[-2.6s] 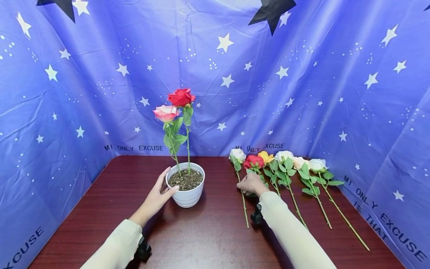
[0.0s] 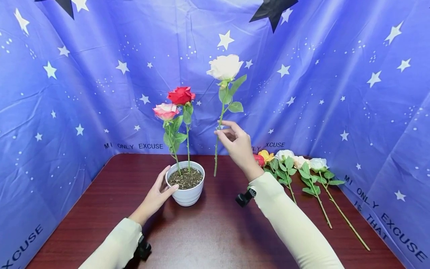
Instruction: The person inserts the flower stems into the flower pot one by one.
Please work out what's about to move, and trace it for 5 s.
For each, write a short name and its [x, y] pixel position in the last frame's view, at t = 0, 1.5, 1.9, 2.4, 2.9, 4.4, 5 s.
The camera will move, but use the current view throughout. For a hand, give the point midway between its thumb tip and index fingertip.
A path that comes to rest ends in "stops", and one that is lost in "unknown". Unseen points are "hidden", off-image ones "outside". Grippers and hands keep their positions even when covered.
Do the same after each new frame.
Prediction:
white rose: [222, 111] [199, 119] [197, 124] [199, 125] [193, 128] [201, 131] [202, 133]
right hand: [220, 128] [197, 137] [195, 142] [196, 145] [194, 149] [198, 155] [198, 157]

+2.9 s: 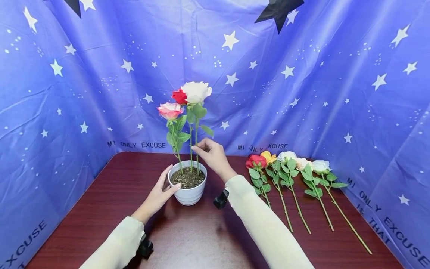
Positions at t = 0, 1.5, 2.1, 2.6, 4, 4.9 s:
white rose: [197, 128] [205, 131] [205, 132] [196, 132] [202, 131] [202, 131]
right hand: [197, 149] [201, 155] [201, 157] [196, 158] [208, 158] [236, 169]

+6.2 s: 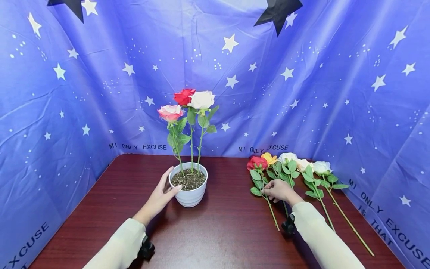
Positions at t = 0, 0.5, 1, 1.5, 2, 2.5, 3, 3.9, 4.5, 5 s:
red rose: [263, 183] [261, 183] [262, 173] [260, 164] [248, 150] [235, 136] [212, 128] [184, 135] [181, 139] [175, 144]
right hand: [267, 193] [266, 194] [266, 185] [262, 176] [249, 164] [235, 153] [210, 143] [183, 148] [182, 151] [178, 157]

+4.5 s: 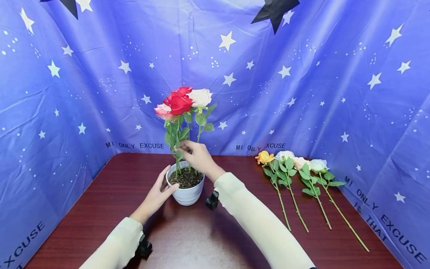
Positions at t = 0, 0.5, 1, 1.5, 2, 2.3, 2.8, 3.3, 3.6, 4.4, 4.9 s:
red rose: [178, 137] [172, 142] [174, 142] [170, 144] [169, 145] [171, 145] [169, 145] stops
right hand: [179, 150] [175, 155] [174, 157] [172, 160] [171, 160] [173, 161] [172, 162] [170, 160] [171, 160] [174, 160] [181, 161]

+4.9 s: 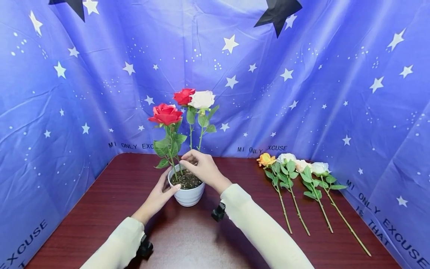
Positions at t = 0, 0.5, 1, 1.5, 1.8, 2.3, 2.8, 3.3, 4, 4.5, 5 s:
yellow rose: [276, 180] [276, 180] [276, 180] [276, 180] [276, 180] [276, 180] [275, 179] [273, 179] [268, 178] [263, 169] [258, 157]
right hand: [183, 162] [194, 163] [209, 167] [232, 173] [247, 177] [271, 184] [281, 195] [282, 196] [278, 195] [272, 189] [266, 179]

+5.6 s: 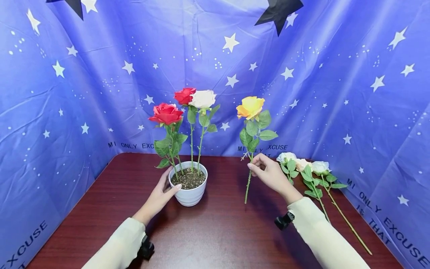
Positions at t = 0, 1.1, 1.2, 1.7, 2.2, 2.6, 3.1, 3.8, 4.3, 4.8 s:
yellow rose: [253, 144] [225, 122] [223, 121] [208, 124] [192, 128] [190, 129] [188, 135] [186, 139] [189, 139] [183, 140]
right hand: [253, 166] [222, 147] [221, 146] [206, 143] [193, 145] [190, 146] [188, 150] [187, 153] stops

